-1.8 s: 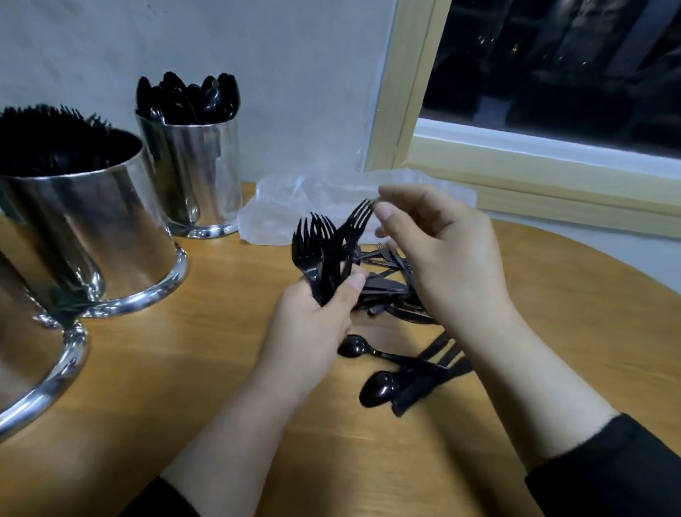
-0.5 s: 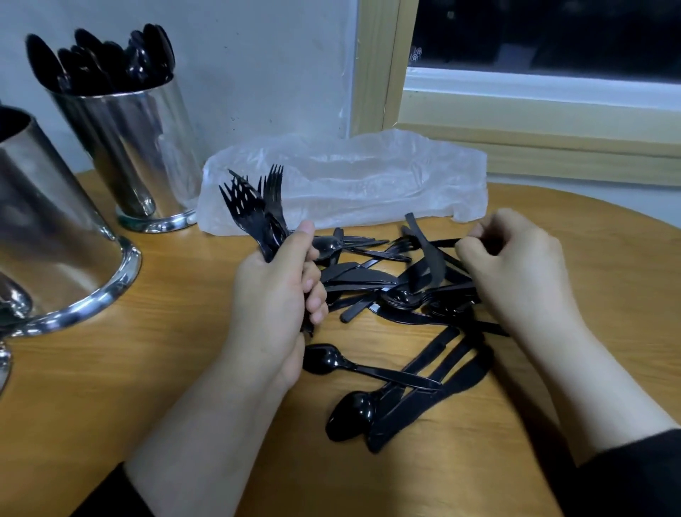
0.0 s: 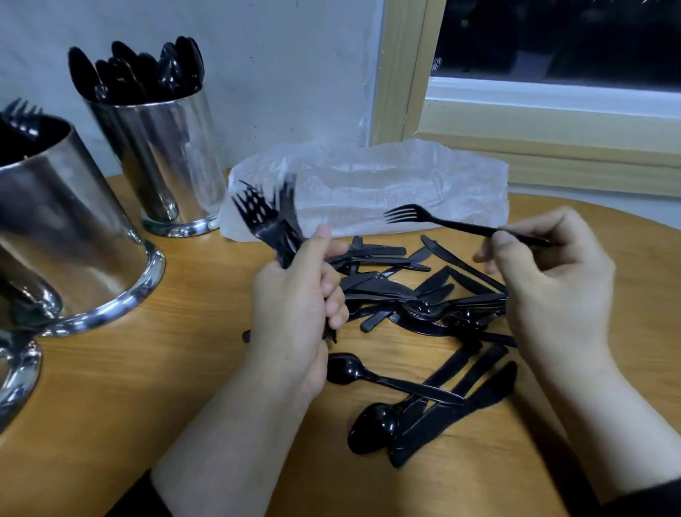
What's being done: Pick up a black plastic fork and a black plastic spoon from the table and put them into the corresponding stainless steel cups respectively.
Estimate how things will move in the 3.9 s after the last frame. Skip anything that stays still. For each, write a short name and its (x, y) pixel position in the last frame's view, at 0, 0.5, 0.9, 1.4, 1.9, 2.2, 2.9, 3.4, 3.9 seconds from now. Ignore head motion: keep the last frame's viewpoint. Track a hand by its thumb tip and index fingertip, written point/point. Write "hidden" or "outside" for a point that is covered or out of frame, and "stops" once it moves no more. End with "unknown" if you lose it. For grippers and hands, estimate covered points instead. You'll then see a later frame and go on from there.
bunch of black plastic forks: (281, 235) (210, 234) (204, 234) (210, 235) (227, 232) (285, 247) (233, 322) (258, 343) (261, 338)
black plastic fork: (463, 226) (228, 222) hidden hidden hidden hidden hidden hidden hidden
black plastic fork: hidden hidden (330, 244) (321, 248) (345, 204) (319, 253) hidden hidden hidden
black plastic spoon: (385, 381) (385, 381) (385, 381) (385, 381) (385, 381) (385, 381) (365, 366) (356, 337) (335, 320)
left hand: (324, 233)/(346, 255) (254, 228)/(275, 244) (238, 228)/(258, 241) (242, 229)/(260, 240) (256, 229)/(282, 237) (310, 251)/(330, 283) (277, 318)/(283, 330) (307, 336)/(319, 382) (306, 346)/(313, 369)
right hand: (497, 233)/(509, 239) (381, 260)/(374, 247) (332, 276)/(324, 269) (325, 251)/(317, 242) (352, 197)/(347, 201) (332, 247)/(327, 253) (361, 384)/(363, 377) (351, 354)/(347, 368) (393, 437)/(370, 387)

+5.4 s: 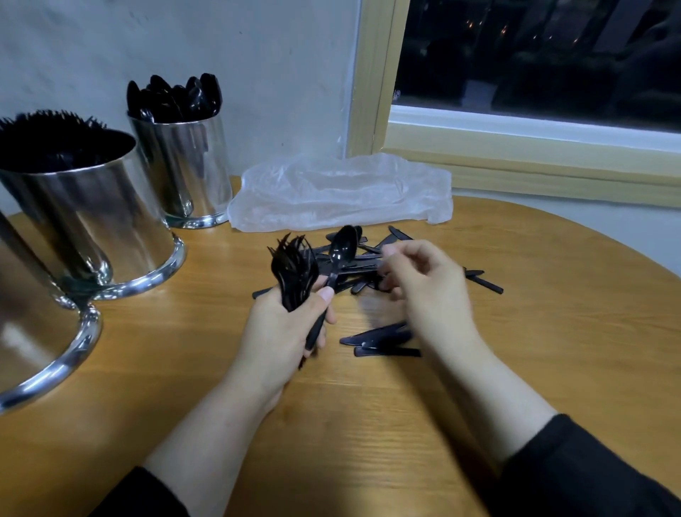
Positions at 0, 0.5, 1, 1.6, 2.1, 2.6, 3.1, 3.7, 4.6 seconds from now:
bunch of black plastic forks: (295, 286) (360, 233) (355, 238) (375, 245) (322, 224) (327, 228) (364, 245) (336, 228) (361, 241)
black plastic spoon: (330, 282) (393, 231) (387, 239) (399, 239) hidden hidden hidden hidden hidden
black plastic spoon: (333, 277) (393, 230) (387, 238) (399, 239) hidden hidden hidden hidden hidden
black plastic spoon: hidden (437, 280) (443, 259) (406, 241) (354, 223) (356, 224) (387, 240) hidden hidden
black plastic spoon: hidden hidden hidden hidden (410, 275) (426, 249) (405, 245) (363, 227) (386, 236)
black plastic spoon: hidden hidden hidden hidden hidden (410, 273) (410, 273) (410, 273) (419, 234)
left hand: (325, 288)/(331, 276) (386, 237)/(389, 231) (379, 244)/(384, 239) (397, 248)/(400, 257) (350, 229)/(355, 239) (354, 231)/(358, 237) (387, 244)/(392, 247) (361, 237)/(366, 244) (385, 247)/(388, 251)
right hand: (385, 251)/(384, 255) (437, 282)/(433, 272) (445, 260)/(451, 264) (407, 233)/(411, 241) (413, 275)/(403, 272) (423, 245)/(424, 253) (408, 243)/(406, 248) (422, 256)/(419, 255) (412, 244)/(408, 250)

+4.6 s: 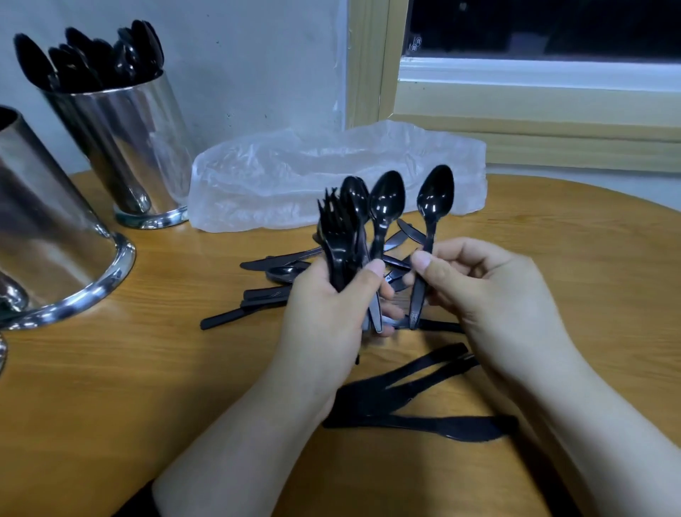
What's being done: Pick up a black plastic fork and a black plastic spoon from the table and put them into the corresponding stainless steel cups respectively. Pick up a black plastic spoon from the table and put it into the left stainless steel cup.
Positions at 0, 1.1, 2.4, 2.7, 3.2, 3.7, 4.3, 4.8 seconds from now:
bunch of black plastic forks: (340, 254) (370, 273) hidden hidden outside outside outside hidden
bunch of black plastic spoons: hidden (421, 279) hidden outside outside (97, 49) hidden hidden
left hand: (375, 263)/(381, 267) (403, 294)/(410, 320) unknown
right hand: (415, 259)/(412, 266) (430, 229)/(417, 230) unknown

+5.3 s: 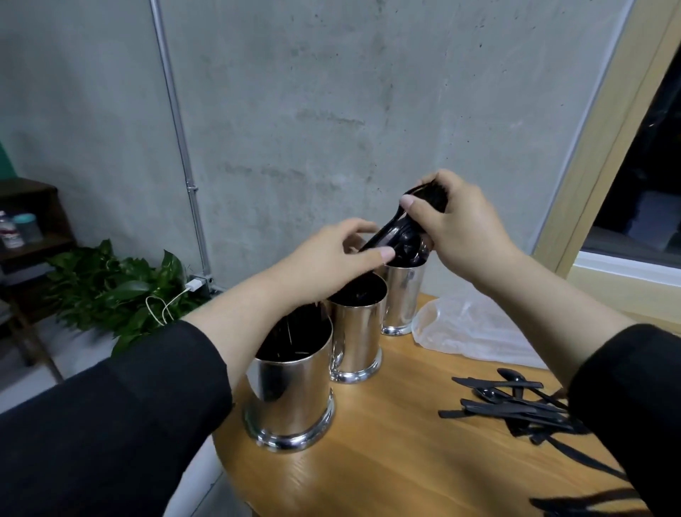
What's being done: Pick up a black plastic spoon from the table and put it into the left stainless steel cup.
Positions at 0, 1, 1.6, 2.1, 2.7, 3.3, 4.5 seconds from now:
bunch of black plastic forks: (396, 229) (352, 272) (347, 277) hidden hidden hidden hidden
black plastic spoon: hidden hidden hidden hidden (524, 409) hidden (506, 394)
left hand: (386, 250)/(383, 237) (338, 265)/(352, 264) (341, 255)/(340, 270) (371, 222)/(377, 216) (537, 476)/(518, 434) (537, 435)/(521, 401) (484, 385)/(491, 383)
right hand: (402, 195)/(411, 198) (347, 261)/(353, 253) (348, 272)/(340, 259) (434, 246)/(421, 235) outside/(594, 479) (535, 429)/(520, 405) (562, 409)/(555, 400)

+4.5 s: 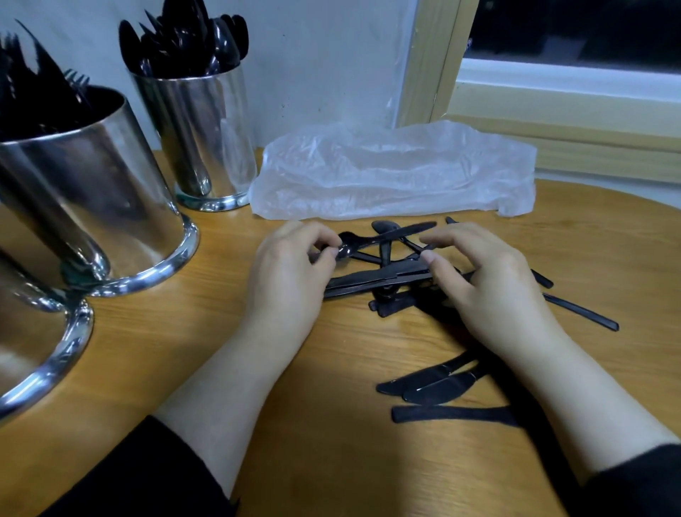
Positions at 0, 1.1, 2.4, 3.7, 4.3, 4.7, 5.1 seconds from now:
black plastic spoon: (356, 254) (318, 235) (290, 234) (336, 245) (319, 234) (379, 268) (341, 277)
black plastic spoon: hidden (460, 229) (296, 235) (334, 243) (320, 233) (380, 266) (343, 273)
black plastic spoon: (404, 240) (404, 240) (404, 232) (363, 232) (345, 210) (416, 249) (364, 249)
black plastic fork: hidden (389, 264) (389, 264) (392, 260) (441, 237) (432, 261) (378, 249)
left hand: (330, 247)/(339, 243) (298, 203)/(315, 204) (322, 218)/(323, 246) (352, 236)/(380, 239) (336, 219)/(361, 235) (402, 262)/(419, 283) (365, 268)/(384, 291)
right hand: (428, 255)/(421, 245) (517, 195)/(516, 202) (407, 227)/(414, 221) (409, 270)/(413, 249) (497, 221)/(482, 215) (474, 233)/(476, 214) (504, 434)/(478, 363)

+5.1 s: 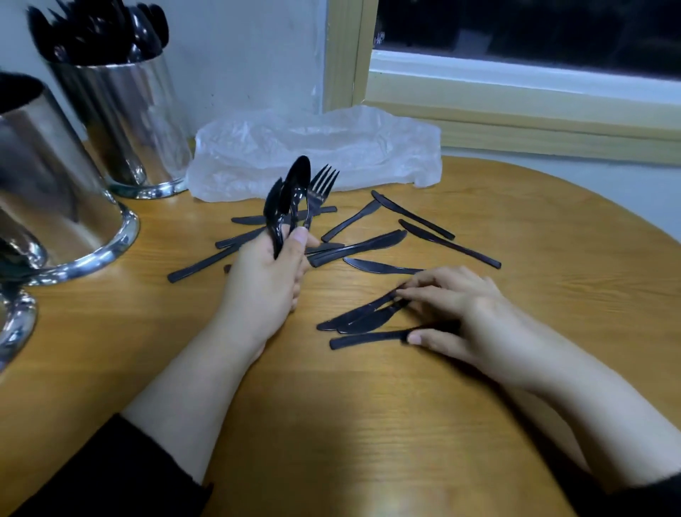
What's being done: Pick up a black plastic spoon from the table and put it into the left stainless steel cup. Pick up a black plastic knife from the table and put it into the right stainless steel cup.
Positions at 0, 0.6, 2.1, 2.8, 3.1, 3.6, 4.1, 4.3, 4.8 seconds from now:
black plastic spoon: (277, 237) (312, 313) (247, 293) (256, 295) (262, 295) (121, 274) hidden hidden hidden
black plastic spoon: (279, 235) (315, 310) (250, 289) (259, 292) (264, 292) (124, 268) hidden hidden hidden
black plastic spoon: (294, 213) (333, 288) (259, 254) (266, 251) (276, 257) (148, 214) hidden hidden outside
black plastic fork: (310, 216) (345, 274) (281, 255) (288, 256) (295, 260) (204, 212) hidden hidden outside
black plastic knife: (394, 336) (376, 321) (301, 246) (313, 241) (314, 238) (229, 205) hidden outside hidden
black plastic knife: (367, 309) (380, 313) (373, 236) (327, 246) (325, 246) (253, 227) outside outside hidden
black plastic knife: (385, 314) (385, 320) (385, 245) (334, 248) (330, 248) (260, 230) outside outside hidden
left hand: (297, 229)/(315, 247) (332, 302)/(342, 321) (271, 274)/(286, 298) (277, 274)/(297, 287) (287, 276)/(304, 278) (164, 242)/(197, 260) unknown
right hand: (409, 338)/(394, 297) (394, 324)/(393, 324) (367, 238)/(361, 255) (310, 247)/(280, 265) (303, 247)/(287, 253) (220, 162)/(253, 229) unknown

